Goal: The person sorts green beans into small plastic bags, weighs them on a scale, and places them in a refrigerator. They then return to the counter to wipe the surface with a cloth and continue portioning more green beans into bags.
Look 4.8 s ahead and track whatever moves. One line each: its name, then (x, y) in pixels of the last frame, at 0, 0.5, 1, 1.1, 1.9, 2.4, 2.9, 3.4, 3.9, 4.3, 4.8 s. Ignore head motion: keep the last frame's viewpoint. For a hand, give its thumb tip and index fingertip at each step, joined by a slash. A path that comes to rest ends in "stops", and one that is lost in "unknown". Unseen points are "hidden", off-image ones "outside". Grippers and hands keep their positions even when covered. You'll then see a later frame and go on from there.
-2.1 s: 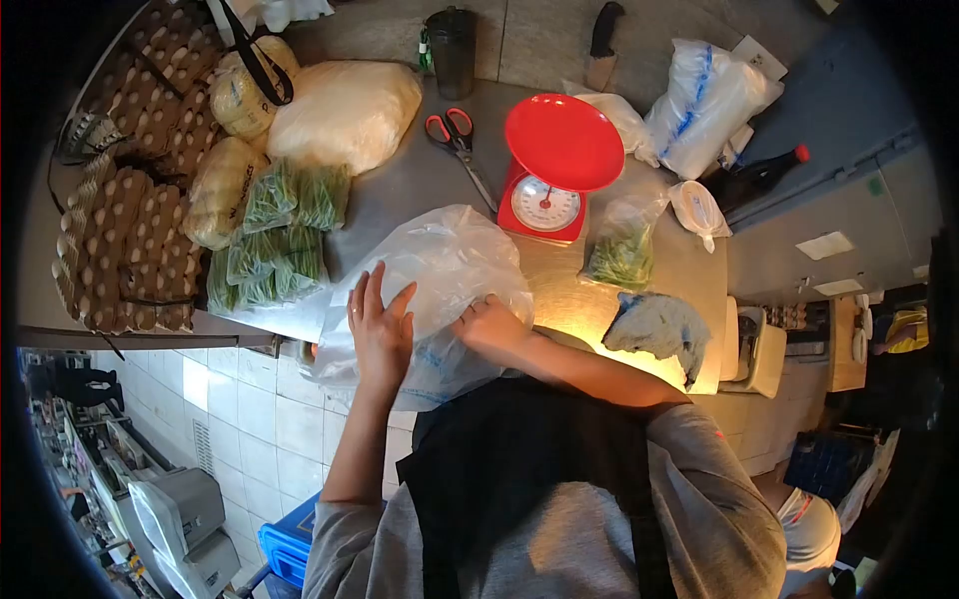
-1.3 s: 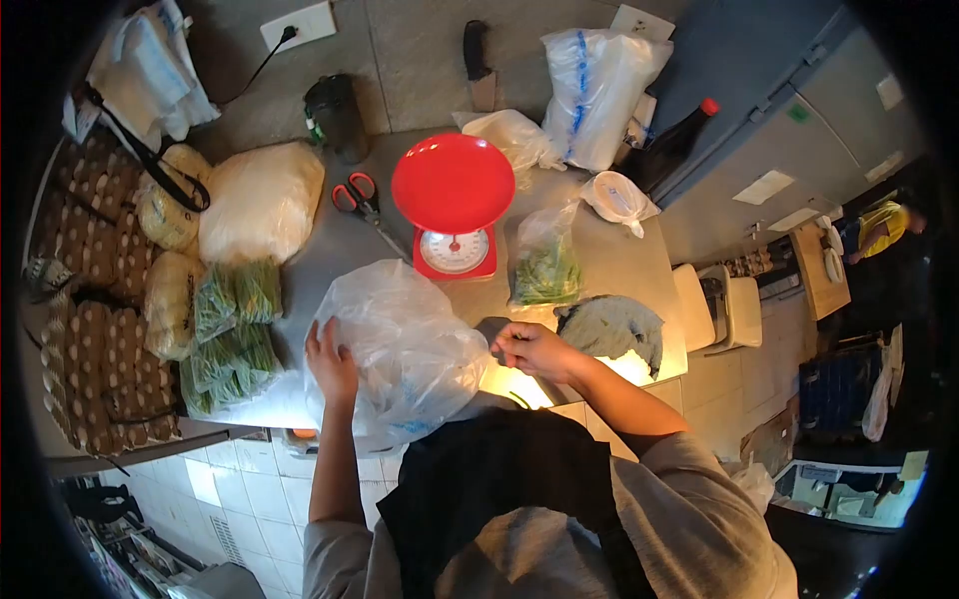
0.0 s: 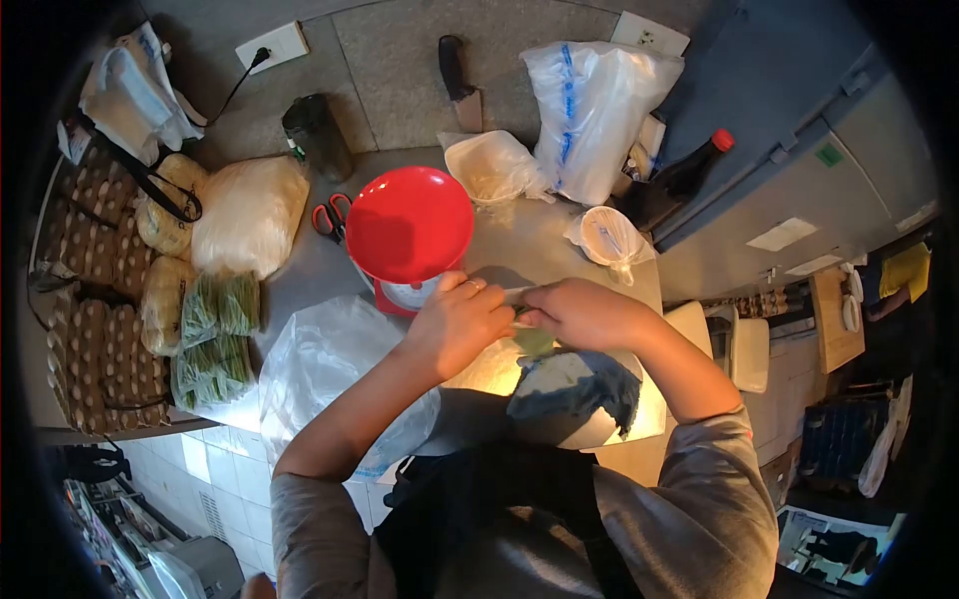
large clear plastic bag: (337, 374) (337, 374) (337, 374) (337, 374) (337, 374) (337, 374) (362, 388) (467, 451) (683, 566) (674, 534) (662, 562)
clear portion bag of green beans: (527, 332) (497, 363) (479, 366) (485, 381) (463, 388) (421, 212) stops
a few green bean pieces: (520, 311) (489, 354) hidden hidden hidden hidden hidden hidden hidden hidden hidden
left hand: (505, 332)/(503, 322) (481, 387)/(471, 381) (438, 352)/(426, 345) (430, 375)/(413, 374) (420, 410)/(412, 398) (316, 445)/(261, 415) (322, 437)/(274, 393) (466, 514)/(474, 486) outside/(676, 570) (696, 537)/(701, 529) (730, 542)/(737, 515)
right hand: (533, 326)/(537, 317) (538, 358)/(517, 348) (537, 362)/(544, 354) (546, 379)/(555, 374) (497, 367)/(493, 349) (472, 184)/(463, 178) (406, 401)/(442, 351) (476, 505)/(479, 484) (683, 582)/(698, 571) (691, 565)/(701, 550) (664, 595)/(668, 594)

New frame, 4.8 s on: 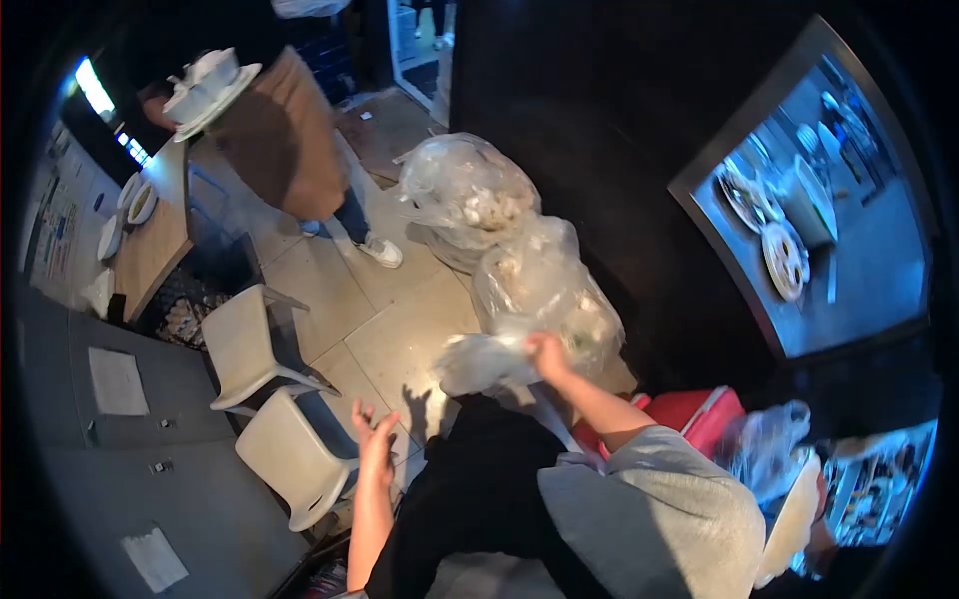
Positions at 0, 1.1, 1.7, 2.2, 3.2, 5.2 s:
left hand: (394, 415)/(359, 400) outside outside outside outside unknown
right hand: (531, 351)/(528, 339) outside outside outside unknown

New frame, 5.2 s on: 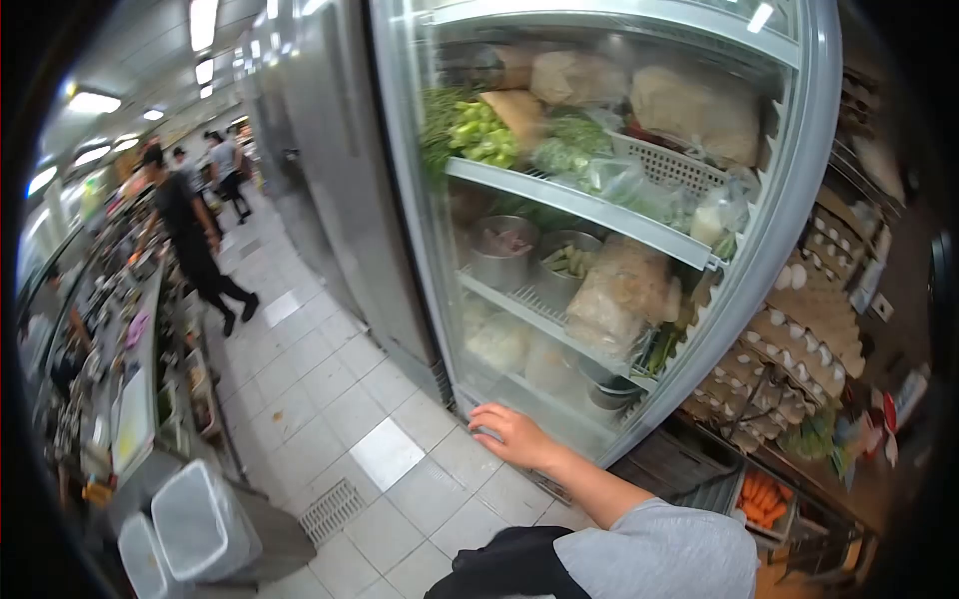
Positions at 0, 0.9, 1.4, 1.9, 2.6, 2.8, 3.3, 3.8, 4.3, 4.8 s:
glass refrigerator door: (599, 240) (599, 240) (611, 243) (595, 433) (711, 581) (700, 534) (764, 359) stops
zip bag of green vegetables: (629, 187) (629, 187) (629, 187) (629, 187) (629, 187) (632, 191) (615, 178) (586, 152) (587, 160) (589, 163)
bagged white onion: (713, 217) (713, 217) (713, 217) (713, 217) (713, 217) (713, 217) (713, 217) (681, 189) (612, 184) (612, 184)
small clear bag for green beans: hidden hidden hidden hidden hidden hidden hidden (654, 195) (696, 209) (680, 194)

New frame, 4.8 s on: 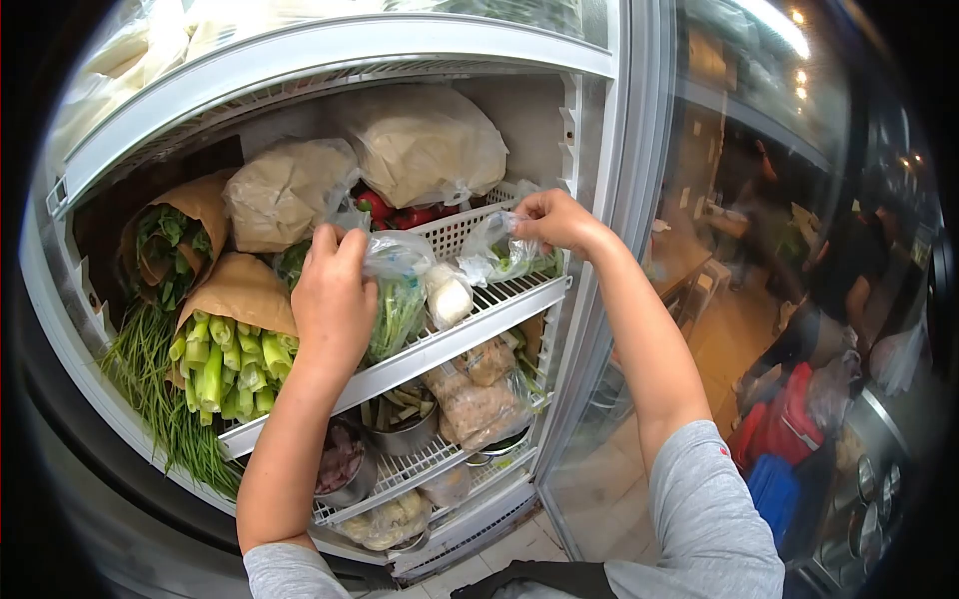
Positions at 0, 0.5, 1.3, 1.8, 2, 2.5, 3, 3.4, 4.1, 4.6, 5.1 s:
glass refrigerator door: (779, 299) (779, 299) (779, 299) (779, 299) (779, 299) (779, 299) (779, 299) (779, 299) (555, 580) (465, 450) (465, 450)
zip bag of green vegetables: (394, 294) (403, 296) (401, 278) (521, 257) (528, 248) (528, 248) hidden hidden hidden hidden hidden
small clear bag for green beans: (506, 252) (513, 242) (525, 221) (585, 246) (605, 315) (675, 497) hidden hidden hidden outside (720, 539)
crumpled clear bag of green vegetables: hidden hidden (557, 167) (632, 182) (673, 256) (762, 485) hidden hidden hidden hidden hidden
handful of green beans: hidden hidden (525, 233) (590, 260) (616, 332) (679, 526) hidden hidden hidden outside (732, 533)
left hand: (360, 276)/(359, 248) (373, 277)/(358, 251) (367, 238)/(357, 223) (491, 235)/(452, 193) (572, 343)/(552, 306) (688, 533)/(688, 499) outside outside outside outside (718, 536)/(715, 519)
right hand: (513, 228)/(519, 231) (523, 209)/(551, 190) (564, 156)/(554, 149) (647, 156)/(627, 149) (693, 217)/(668, 212) (792, 460)/(778, 448) unknown

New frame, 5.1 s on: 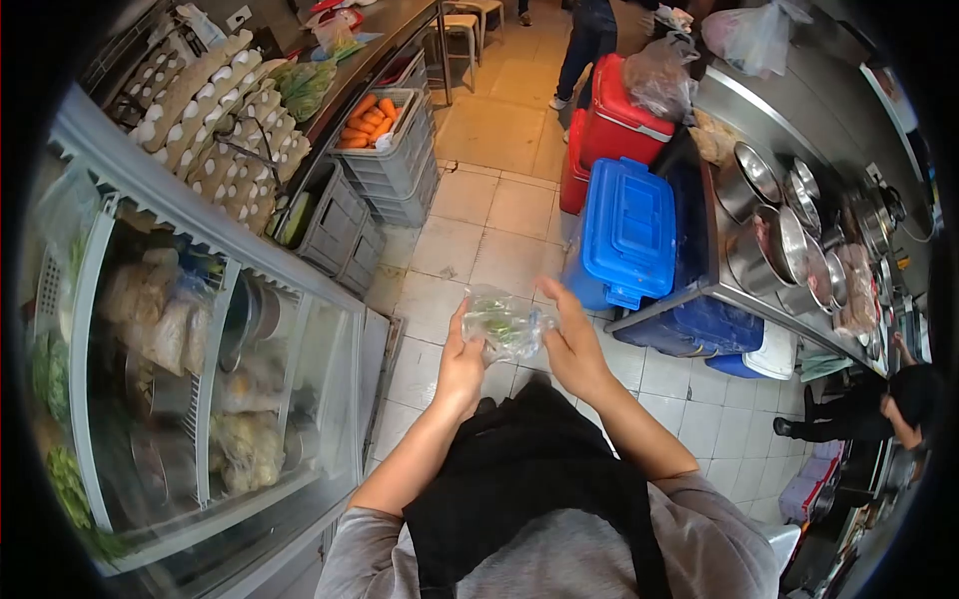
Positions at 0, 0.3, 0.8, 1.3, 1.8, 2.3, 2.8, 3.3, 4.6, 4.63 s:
small clear bag for green beans: (505, 325) (509, 239) (492, 166) (457, 41) (424, 31) (392, 28) (385, 25) (371, 40) stops
handful of green beans: (501, 323) (506, 218) (462, 79) (439, 14) (418, 7) (389, 6) (382, 6) (382, 10) (316, 16) (315, 15)
left hand: (481, 331)/(474, 302) (483, 232)/(488, 220) (485, 134)/(484, 141) (448, 14)/(443, 8) (419, 15)/(401, 10) (383, 10)/(380, 11) (373, 10)/(372, 11) (366, 31)/(367, 33) (322, 22)/(306, 30) (321, 20)/(305, 28)
right hand: (551, 332)/(545, 287) (516, 251)/(511, 241) (480, 148)/(475, 150) (458, 14)/(441, 19) (414, 9)/(409, 12) (386, 5)/(380, 8) (380, 7)/(376, 7) (377, 9)/(376, 9) (314, 20)/(312, 15) (315, 20)/(312, 16)

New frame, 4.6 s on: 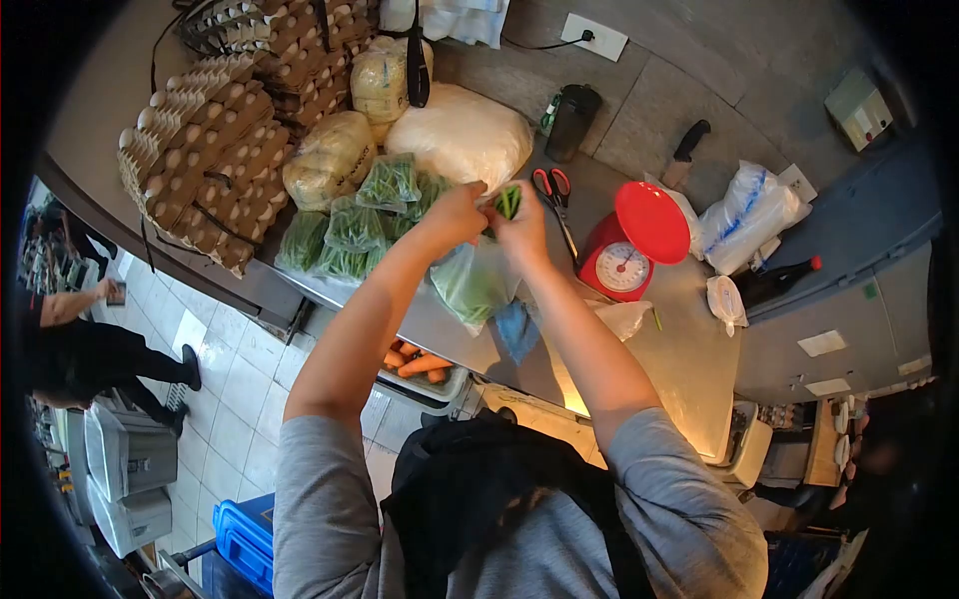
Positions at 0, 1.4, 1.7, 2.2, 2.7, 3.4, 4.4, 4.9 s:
clear portion bag of green beans: (475, 274) (467, 247) (477, 241) (475, 245) (466, 251) (485, 243) (663, 224) (663, 223)
handful of green beans: (506, 204) (463, 247) (467, 245) (472, 243) (460, 251) hidden hidden hidden
left hand: (475, 226)/(479, 191) (427, 231)/(436, 213) (446, 222)/(454, 198) (451, 229)/(457, 208) (430, 254)/(443, 223) (404, 265)/(408, 238) (447, 359)/(452, 340) (475, 365)/(479, 345)
right hand: (483, 210)/(499, 196) (528, 233)/(523, 221) (651, 378)/(651, 371) (663, 326)/(666, 321) (628, 251)/(632, 245) (510, 215)/(515, 219) (716, 250)/(711, 249) (691, 341)/(684, 342)

